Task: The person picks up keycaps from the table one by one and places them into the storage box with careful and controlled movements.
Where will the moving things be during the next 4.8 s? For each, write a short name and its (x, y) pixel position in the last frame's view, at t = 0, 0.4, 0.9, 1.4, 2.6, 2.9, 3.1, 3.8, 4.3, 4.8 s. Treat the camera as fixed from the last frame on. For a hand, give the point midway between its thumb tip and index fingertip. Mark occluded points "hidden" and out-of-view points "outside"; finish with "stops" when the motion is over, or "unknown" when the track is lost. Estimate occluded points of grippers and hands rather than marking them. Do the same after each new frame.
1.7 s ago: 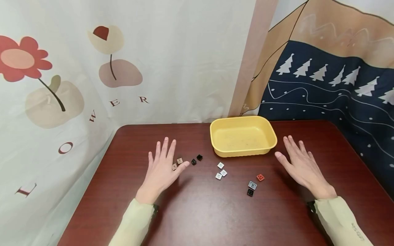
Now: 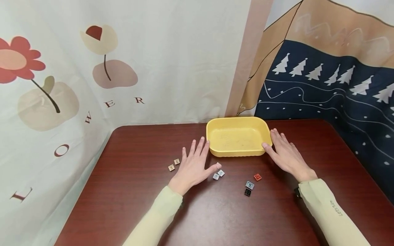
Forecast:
beige keycap: (171, 167) (171, 167) (171, 167) (171, 167) (170, 165) (176, 162) (181, 157) (206, 146) (219, 141) hidden
left hand: (209, 153) (194, 154) (168, 158) (166, 170) (165, 168) (173, 163) (179, 158) (203, 146) (217, 142) (220, 140)

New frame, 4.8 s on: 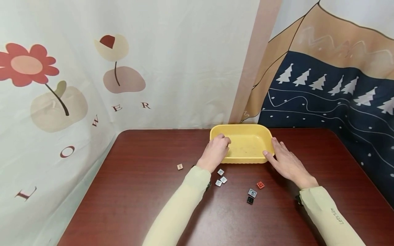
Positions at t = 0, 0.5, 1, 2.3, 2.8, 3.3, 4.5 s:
left hand: (224, 146) (223, 147) (225, 144) (193, 146) (179, 152) (177, 163) (176, 169)

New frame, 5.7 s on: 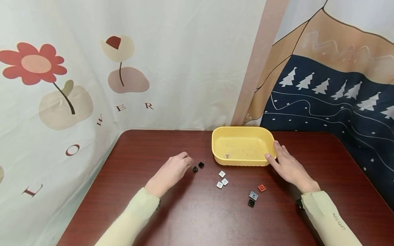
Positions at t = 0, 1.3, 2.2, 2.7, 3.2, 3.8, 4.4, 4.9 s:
beige keycap: (188, 164) (226, 148) (229, 147) stops
left hand: (185, 166) (222, 148) (226, 146) (225, 148) (229, 144) (229, 146) (213, 149) (202, 154)

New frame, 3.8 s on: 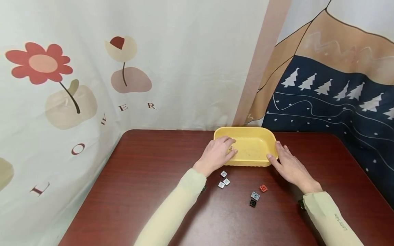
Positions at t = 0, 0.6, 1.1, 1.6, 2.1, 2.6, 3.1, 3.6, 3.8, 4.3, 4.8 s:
black keycap: (197, 169) (197, 169) (197, 169) (197, 169) (197, 169) (197, 169) (198, 169) (198, 169) (198, 169) (198, 166) (202, 162)
left hand: (231, 146) (215, 149) (204, 154) (198, 161) (195, 167) (193, 171) (193, 172) (191, 171) (191, 170) (193, 167) (200, 161)

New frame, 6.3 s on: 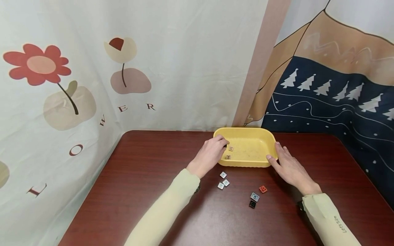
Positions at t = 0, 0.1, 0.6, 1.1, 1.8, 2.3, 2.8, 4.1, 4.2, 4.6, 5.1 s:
left hand: (222, 146) (222, 145) (223, 145) (222, 146) (226, 145) (219, 140) (207, 142) (196, 154) (196, 155) (198, 160) (200, 166)

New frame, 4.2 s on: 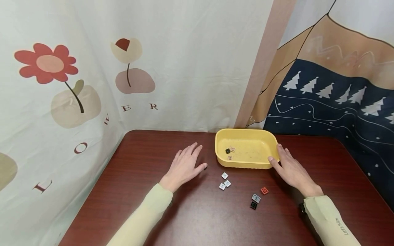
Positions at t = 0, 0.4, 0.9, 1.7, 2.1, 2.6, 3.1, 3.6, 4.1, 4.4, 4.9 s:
black keycap: hidden (204, 166) (204, 166) (205, 167) (205, 167) (205, 163) (209, 160) (215, 157) (228, 152) (234, 150) (239, 148)
left hand: (198, 155) (200, 160) (202, 166) (200, 169) (199, 169) (200, 166) (205, 161) (212, 158) (225, 153) (231, 151) (237, 150)

